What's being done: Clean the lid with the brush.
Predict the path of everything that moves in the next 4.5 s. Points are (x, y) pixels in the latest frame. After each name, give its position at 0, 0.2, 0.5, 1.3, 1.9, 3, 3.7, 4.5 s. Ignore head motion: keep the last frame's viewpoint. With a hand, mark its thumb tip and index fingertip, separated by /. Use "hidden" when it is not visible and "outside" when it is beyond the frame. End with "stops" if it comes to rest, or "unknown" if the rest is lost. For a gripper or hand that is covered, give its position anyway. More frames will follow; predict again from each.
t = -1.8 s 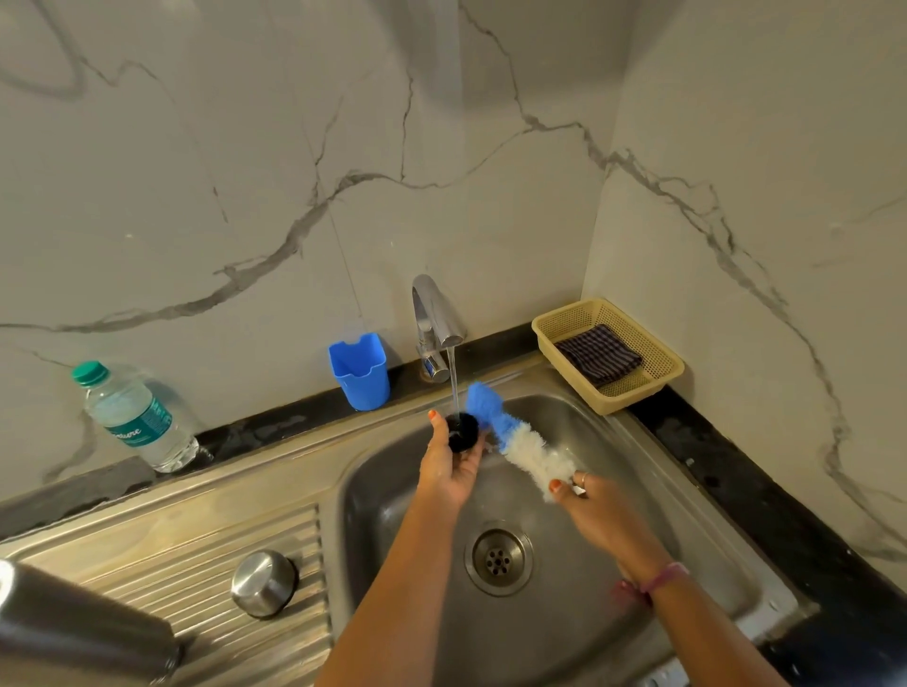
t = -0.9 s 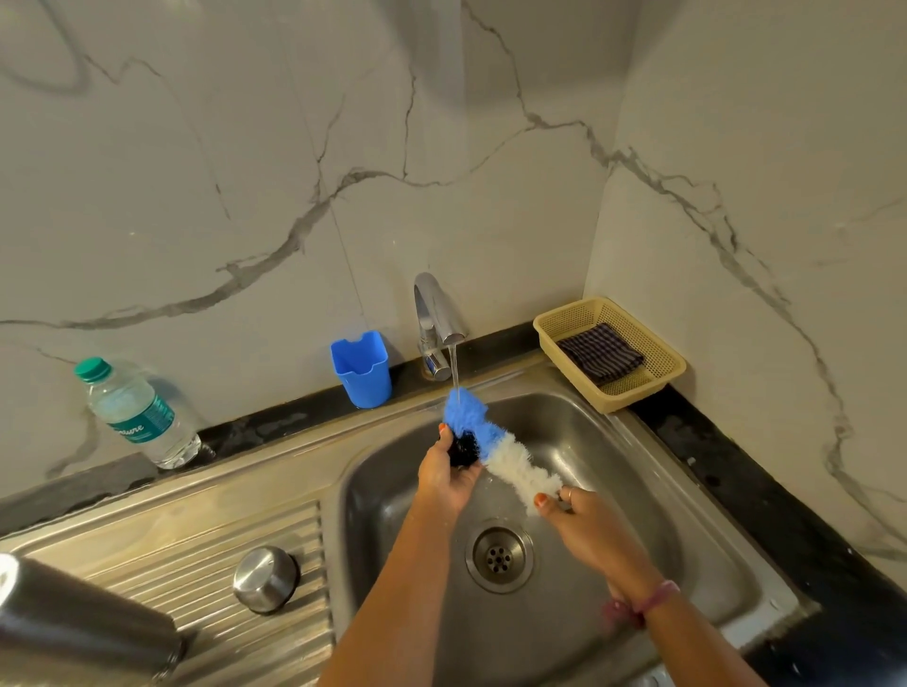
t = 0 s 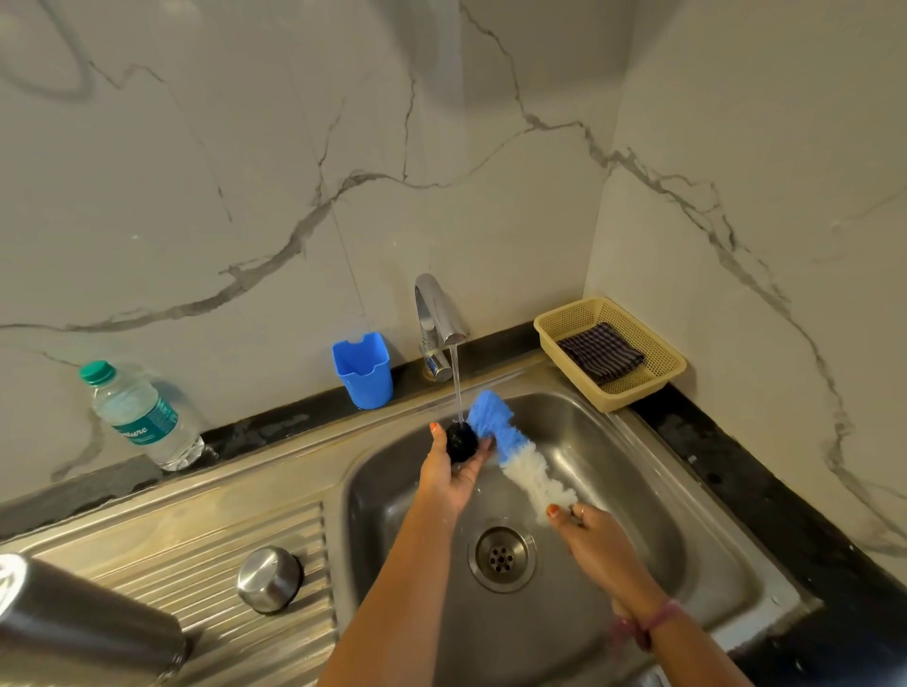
blue and white bottle brush: (539, 482) (518, 485) (527, 473) (531, 468) (525, 471) (539, 470) (556, 482) (555, 489)
left hand: (446, 423)/(461, 432) (447, 422)/(468, 426) (460, 427)/(466, 432) (457, 432)/(470, 435) (453, 431)/(463, 439) (465, 440)/(464, 433) (475, 440)/(438, 417) (457, 433)/(439, 427)
right hand: (547, 507)/(551, 529) (530, 506)/(528, 523) (539, 492)/(536, 507) (544, 489)/(544, 508) (541, 488)/(545, 509) (550, 486)/(553, 501) (567, 498)/(568, 520) (565, 506)/(566, 531)

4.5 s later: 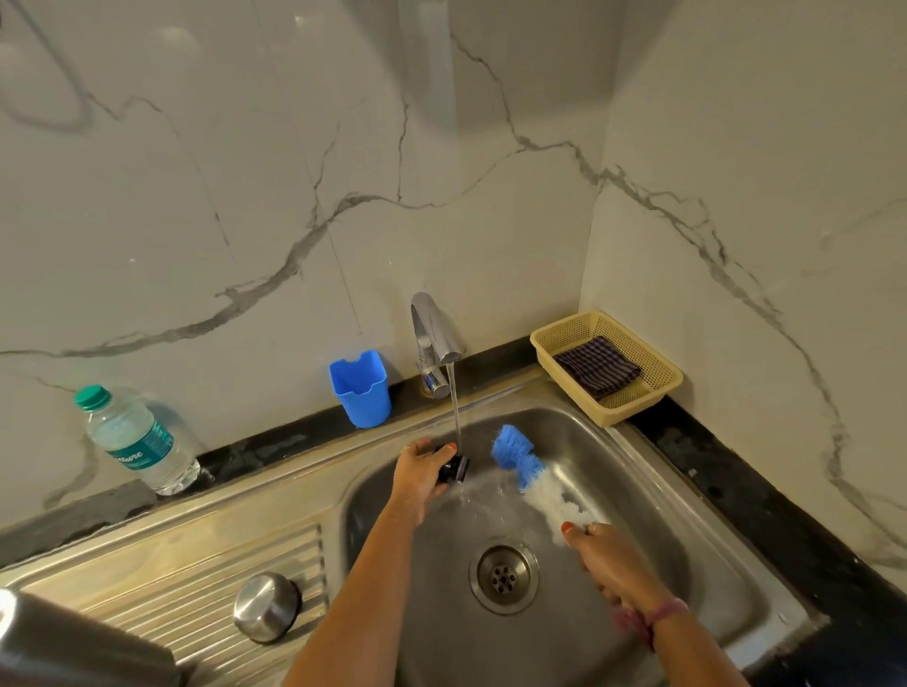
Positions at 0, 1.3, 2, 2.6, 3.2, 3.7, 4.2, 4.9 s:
blue and white bottle brush: (556, 506) (560, 502) (553, 510) (517, 534) (451, 564) (444, 583) (441, 580) (450, 575)
black plastic lid: (452, 466) (457, 428) (452, 479) (433, 544) (275, 682) outside outside outside
left hand: (456, 451)/(437, 445) (472, 439)/(433, 374) (475, 497)/(434, 436) (462, 566)/(412, 496) outside/(255, 625) outside/(231, 671) outside/(238, 649) (295, 607)/(253, 552)
right hand: (566, 523)/(568, 550) (572, 523)/(570, 539) (567, 530)/(572, 556) (535, 552)/(546, 582) (463, 586)/(467, 616) (454, 607)/(458, 640) (453, 606)/(455, 639) (460, 601)/(461, 629)

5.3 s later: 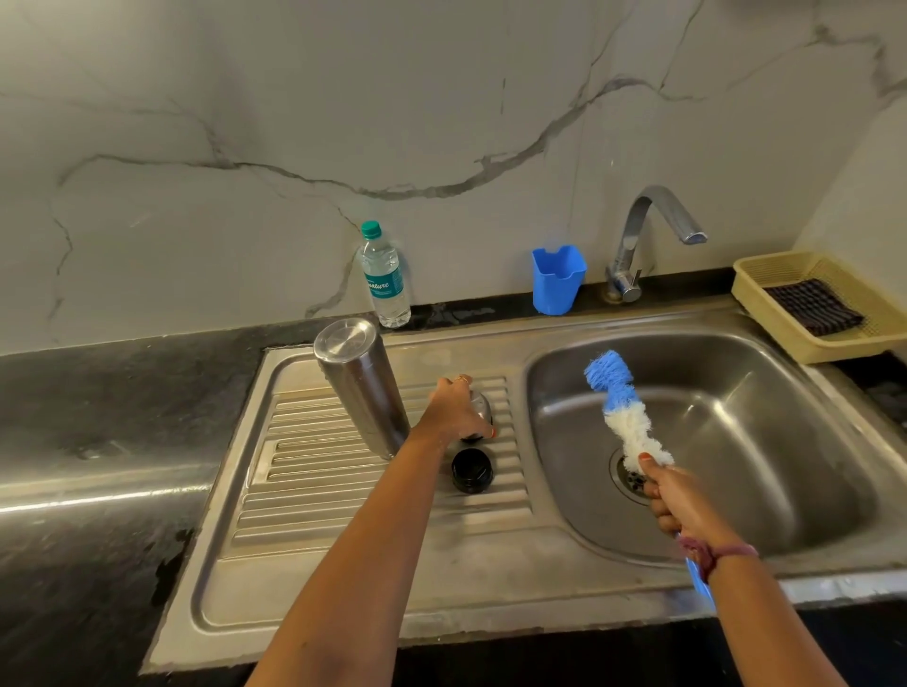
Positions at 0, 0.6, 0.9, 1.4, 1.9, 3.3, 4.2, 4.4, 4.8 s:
blue and white bottle brush: (636, 436) (680, 429) (734, 418) (771, 399) (763, 389) (762, 398) (743, 406) (747, 414) (774, 402)
stainless steel flask lid: (475, 416) (530, 388) (595, 372) (658, 337) (656, 332) (656, 335) (637, 357) (626, 373) (631, 370)
left hand: (494, 434)/(466, 380) (546, 396)/(517, 347) (618, 380)/(587, 323) (679, 332)/(645, 278) (677, 322)/(634, 269) (675, 331)/(627, 271) (656, 359)/(627, 299) (650, 371)/(614, 348) (635, 355)/(636, 370)
right hand: (641, 458)/(636, 472) (686, 453)/(687, 477) (737, 440)/(749, 465) (778, 422)/(793, 446) (770, 411)/(789, 430) (769, 420)/(788, 440) (755, 427)/(757, 445) (761, 429)/(755, 437) (797, 414)/(787, 393)

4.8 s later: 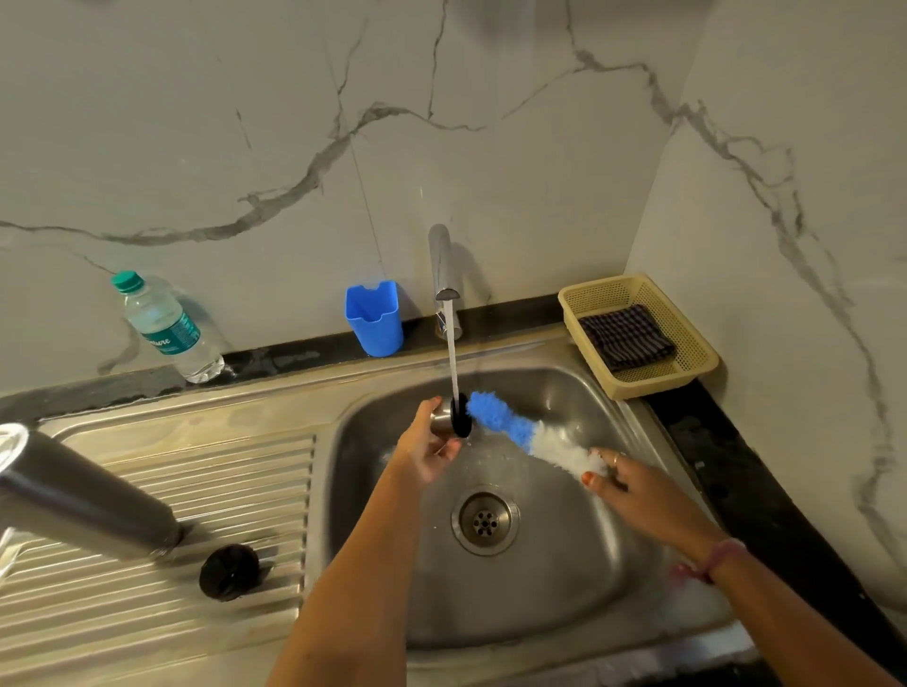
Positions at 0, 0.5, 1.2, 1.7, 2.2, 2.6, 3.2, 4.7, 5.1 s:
blue and white bottle brush: (570, 455) (521, 419) (512, 435) (516, 433) (503, 443) (488, 452) (506, 426) (511, 419) (516, 435)
left hand: (448, 405)/(455, 419) (450, 396)/(454, 415) (458, 400)/(459, 420) (457, 392)/(462, 416) (458, 375)/(475, 398) (452, 377)/(472, 394) (454, 390)/(471, 417) (466, 389)/(471, 408) (459, 395)/(465, 406)
right hand: (585, 470)/(586, 442) (558, 423)/(529, 403) (537, 443)/(524, 422) (563, 446)/(522, 404) (528, 455)/(526, 461) (502, 460)/(509, 475) (535, 434)/(528, 424) (550, 432)/(515, 386) (533, 438)/(545, 457)

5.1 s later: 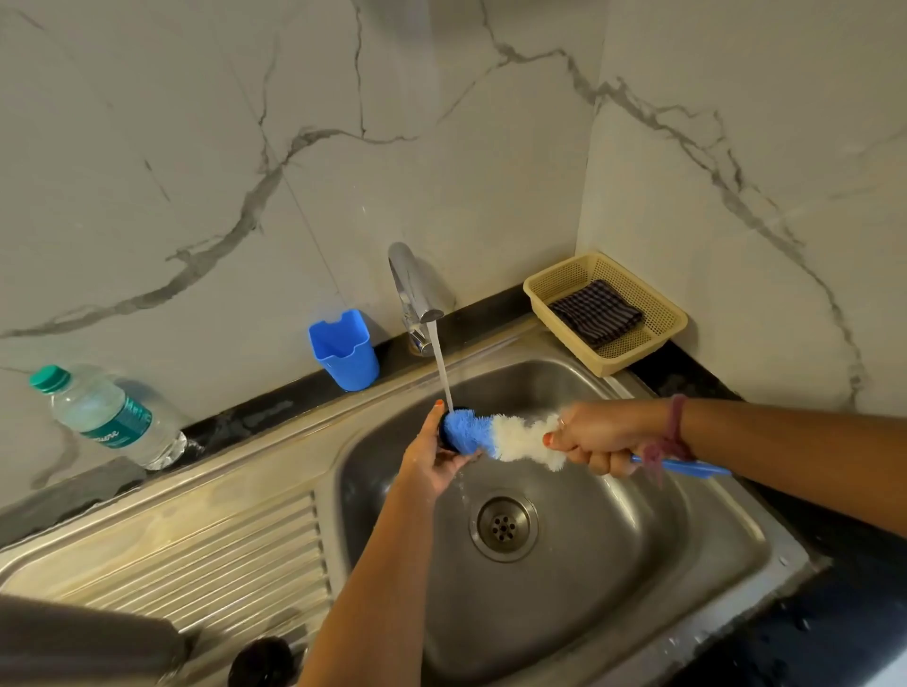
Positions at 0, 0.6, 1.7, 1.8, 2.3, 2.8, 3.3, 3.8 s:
blue and white bottle brush: (527, 439) (522, 443) (533, 466) (522, 458) (517, 468) (514, 465) (524, 452) (520, 447)
stainless steel flask lid: (455, 429) (458, 425) (461, 458) (459, 455) (458, 449) (458, 455) (462, 445) (460, 441)
left hand: (453, 410)/(461, 419) (457, 409)/(462, 420) (450, 454)/(463, 458) (448, 447)/(461, 452) (447, 436)/(459, 444) (446, 441)/(457, 453) (449, 433)/(463, 437) (447, 423)/(464, 429)
right hand: (545, 437)/(562, 454) (541, 446)/(549, 463) (551, 478)/(545, 468) (532, 467)/(529, 449) (549, 497)/(524, 443) (559, 500)/(520, 443) (566, 484)/(529, 429) (555, 479)/(525, 426)

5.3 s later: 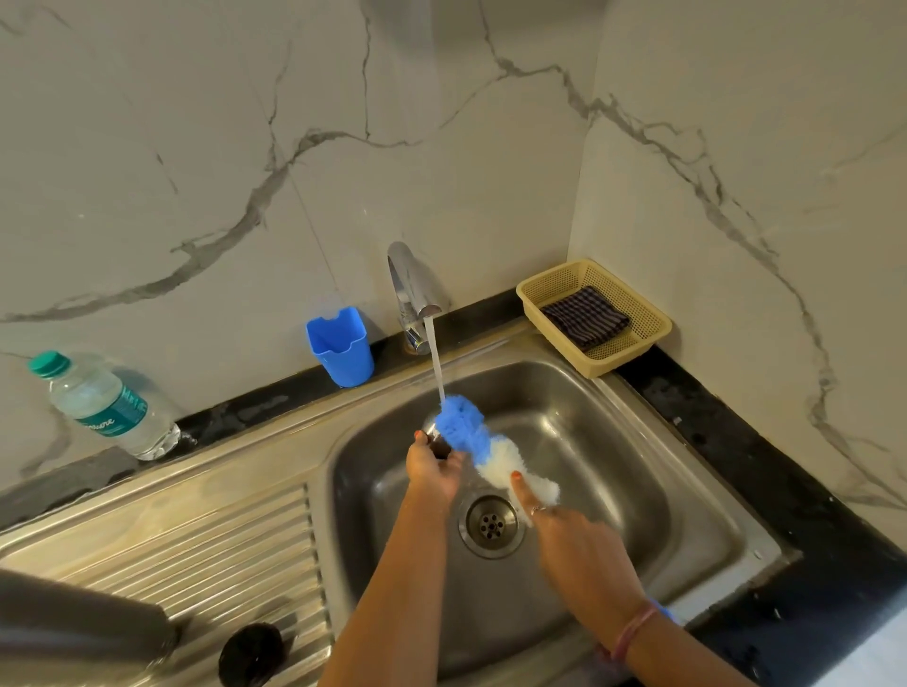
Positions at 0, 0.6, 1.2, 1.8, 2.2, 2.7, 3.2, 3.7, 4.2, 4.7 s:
blue and white bottle brush: (510, 472) (519, 456) (500, 453) (506, 446) (520, 440) (511, 444) (524, 446) stops
stainless steel flask lid: (441, 436) (452, 434) (434, 435) (440, 420) (443, 421) (438, 417) (445, 411) stops
left hand: (428, 431)/(444, 432) (446, 412)/(458, 425) (432, 406)/(446, 418) (432, 399)/(448, 411) (437, 400)/(453, 409) (428, 406)/(454, 413) (431, 398)/(464, 414) (432, 410)/(461, 412) (431, 396)/(448, 405) (446, 393)/(459, 405)
right hand: (551, 515)/(518, 453) (555, 492)/(527, 435) (536, 494)/(511, 432) (541, 490)/(516, 428) (550, 479)/(526, 422) (545, 488)/(521, 429) (553, 489)/(535, 430) (559, 484)/(540, 426) (557, 486)/(538, 428) (552, 487)/(537, 427)

